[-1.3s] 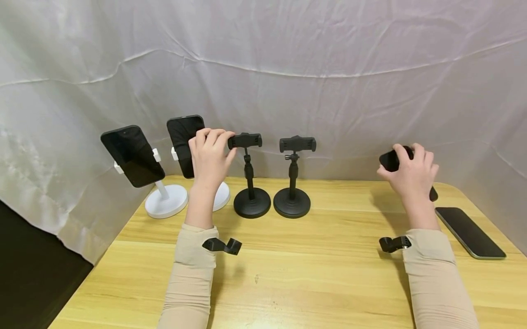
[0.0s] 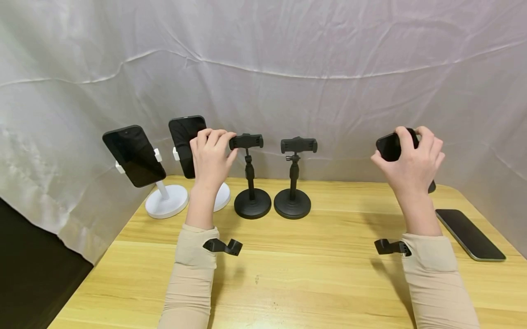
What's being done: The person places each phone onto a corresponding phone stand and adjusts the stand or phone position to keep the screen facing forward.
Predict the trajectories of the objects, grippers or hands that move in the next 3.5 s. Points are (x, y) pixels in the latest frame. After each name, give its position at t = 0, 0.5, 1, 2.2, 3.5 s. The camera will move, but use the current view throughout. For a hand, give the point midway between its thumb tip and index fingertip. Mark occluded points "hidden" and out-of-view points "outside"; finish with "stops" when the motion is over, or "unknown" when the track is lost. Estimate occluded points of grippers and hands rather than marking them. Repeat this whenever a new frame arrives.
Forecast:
black smartphone: (406, 163) (399, 162) (386, 161) (340, 173) (311, 189)
right hand: (390, 140) (384, 140) (371, 142) (326, 162) (294, 184)

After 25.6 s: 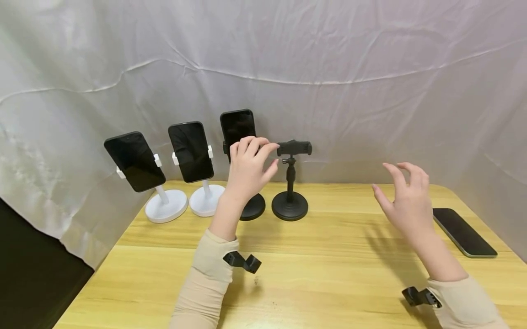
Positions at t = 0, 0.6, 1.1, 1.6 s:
right hand: (380, 175) (410, 175) (429, 180) (442, 188)

